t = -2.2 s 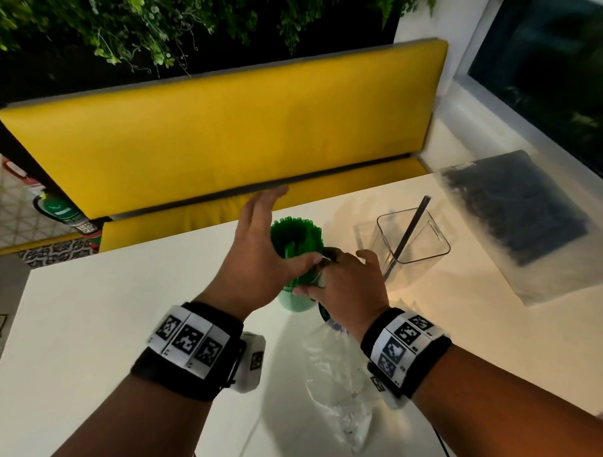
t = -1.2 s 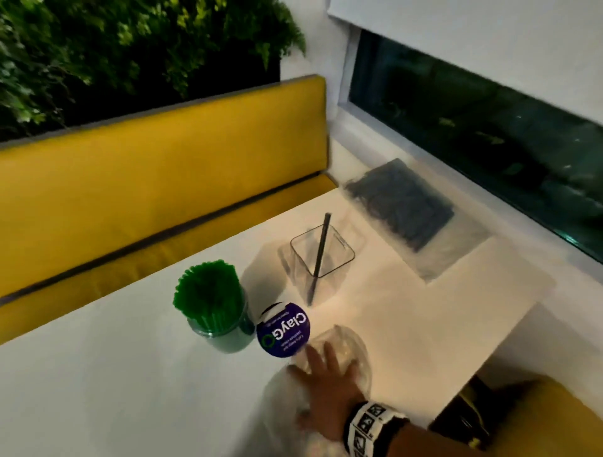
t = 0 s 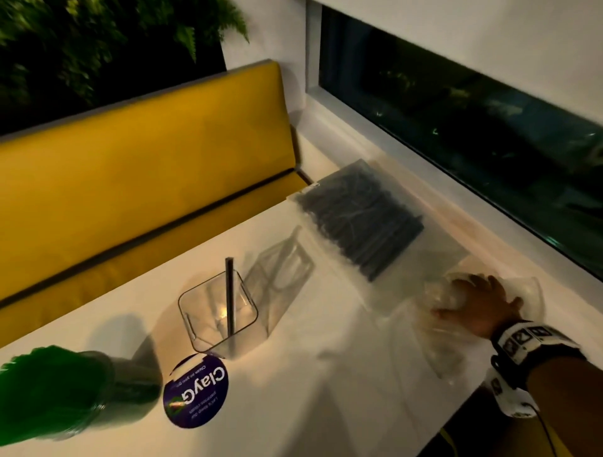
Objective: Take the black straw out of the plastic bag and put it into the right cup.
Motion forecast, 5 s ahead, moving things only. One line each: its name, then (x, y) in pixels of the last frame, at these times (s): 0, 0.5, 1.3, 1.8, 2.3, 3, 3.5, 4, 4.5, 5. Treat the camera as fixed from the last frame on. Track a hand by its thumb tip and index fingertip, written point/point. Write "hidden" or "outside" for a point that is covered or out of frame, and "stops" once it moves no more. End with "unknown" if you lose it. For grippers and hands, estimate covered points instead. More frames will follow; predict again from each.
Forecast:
frosted zip bag: (375, 236) hidden hidden outside outside outside outside outside outside outside

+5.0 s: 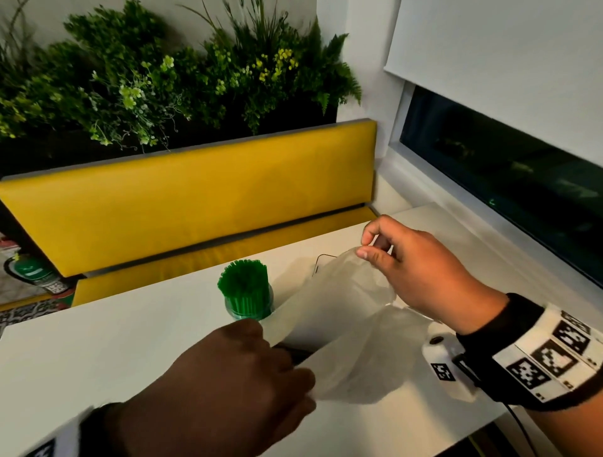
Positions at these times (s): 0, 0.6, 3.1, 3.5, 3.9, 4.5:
frosted zip bag: (347, 335) (348, 333) (328, 388) (321, 388) (323, 394) (328, 384)
bunch of wrapped black straws: hidden hidden hidden (334, 360) (341, 353) (306, 208)
left hand: (316, 405)/(301, 399) (319, 296)/(306, 307) (326, 366)/(322, 378) (343, 356)/(341, 351) (346, 354)/(347, 356) (324, 197)/(324, 192)
right hand: (356, 248)/(364, 247) (403, 297)/(400, 289) (327, 350)/(323, 336) (348, 354)/(321, 316) (346, 330)/(326, 320) (353, 331)/(353, 336)

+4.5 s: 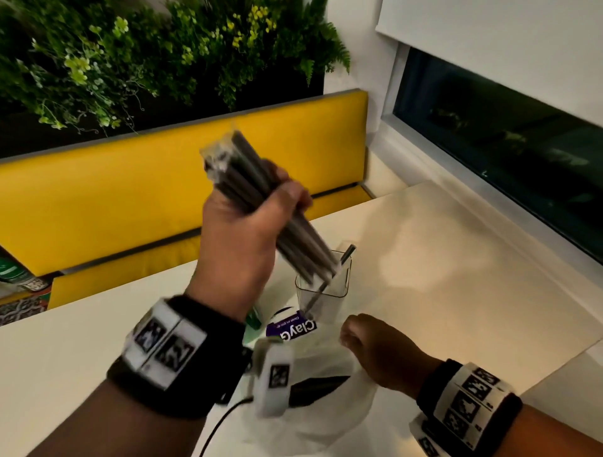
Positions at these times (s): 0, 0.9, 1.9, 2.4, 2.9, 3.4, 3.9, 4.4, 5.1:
frosted zip bag: (316, 396) (326, 399) (318, 409) (318, 392) (309, 384) (280, 392) (307, 387) (309, 393) (310, 376)
bunch of wrapped black straws: (270, 209) (315, 267) (315, 267) hidden hidden hidden hidden hidden hidden
bunch of wrapped black straws: hidden hidden (329, 354) (317, 248) (324, 263) hidden hidden hidden hidden
bunch of wrapped black straws: hidden hidden hidden hidden hidden hidden (339, 380) (329, 368) (314, 230)
left hand: (296, 190)/(295, 185) (335, 356)/(331, 363) (349, 378)/(354, 368) (335, 225)/(328, 217) (333, 263)/(307, 197) (332, 392)/(325, 367) (349, 377)/(337, 381) (337, 385)/(333, 373) (318, 210)/(320, 207)
right hand: (343, 335)/(343, 340) (337, 319)/(333, 322) (347, 332)/(341, 332) (346, 347)/(342, 347) (345, 339)/(343, 340) (318, 351)/(316, 354) (346, 331)/(339, 296) (343, 329)/(330, 317) (352, 326)/(341, 288)

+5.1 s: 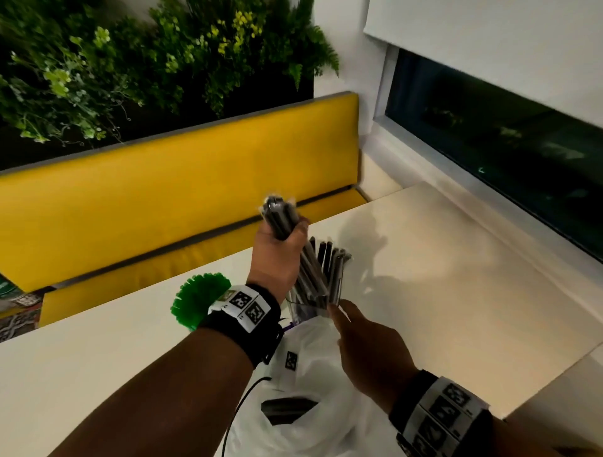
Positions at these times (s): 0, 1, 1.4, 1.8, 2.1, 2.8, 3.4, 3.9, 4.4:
frosted zip bag: (301, 396) (298, 393) (288, 393) (274, 423) (290, 420) (314, 419) (312, 387) (309, 380) (312, 386)
bunch of wrapped black straws: (296, 247) (300, 288) (300, 288) hidden hidden hidden hidden hidden hidden
bunch of wrapped black straws: hidden hidden hidden hidden (335, 416) (281, 362) (296, 246) (305, 282) hidden
left hand: (305, 221)/(307, 218) (324, 268)/(325, 257) (320, 407)/(325, 397) unknown
right hand: (344, 340)/(332, 300) (339, 342)/(332, 295) (317, 358)/(314, 352) (300, 388)/(286, 352) (319, 370)/(308, 355) (345, 349)/(339, 322) (342, 310)/(340, 314) stops

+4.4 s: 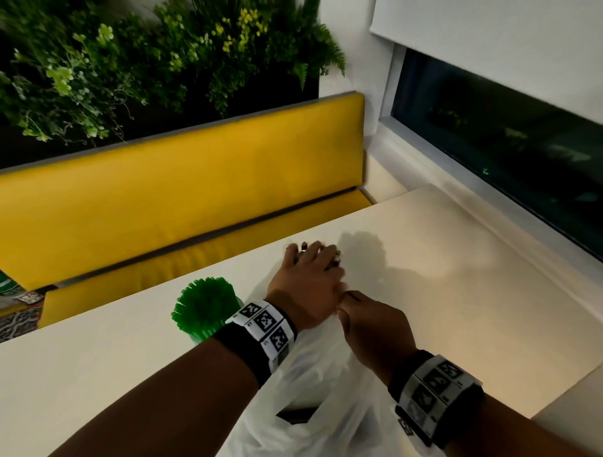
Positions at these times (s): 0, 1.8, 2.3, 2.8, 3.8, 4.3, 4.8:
frosted zip bag: (316, 396) (294, 399) (288, 396) (306, 367) (331, 396) stops
bunch of wrapped black straws: hidden hidden hidden (309, 377) (284, 255) (307, 263) (307, 300)
right hand: (347, 316)/(345, 319) (347, 394)/(347, 386) (353, 386)/(354, 381) (344, 387)/(336, 386) (335, 299)/(327, 304) (322, 304)/(324, 312) (318, 312)/(325, 310)

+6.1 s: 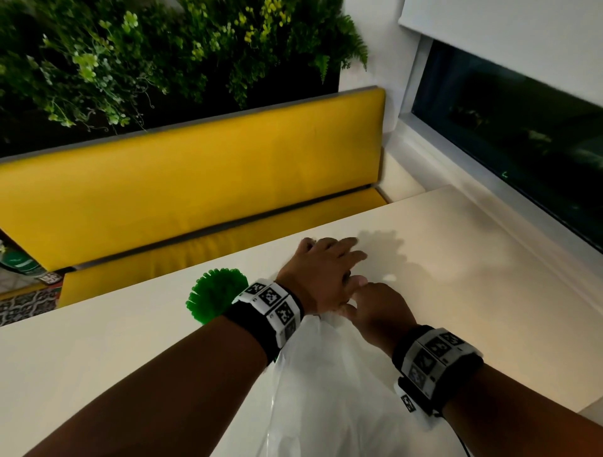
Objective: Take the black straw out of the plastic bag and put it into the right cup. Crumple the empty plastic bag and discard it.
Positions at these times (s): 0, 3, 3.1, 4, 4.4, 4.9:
frosted zip bag: (334, 391) hidden (520, 385) (523, 401) (496, 369) outside

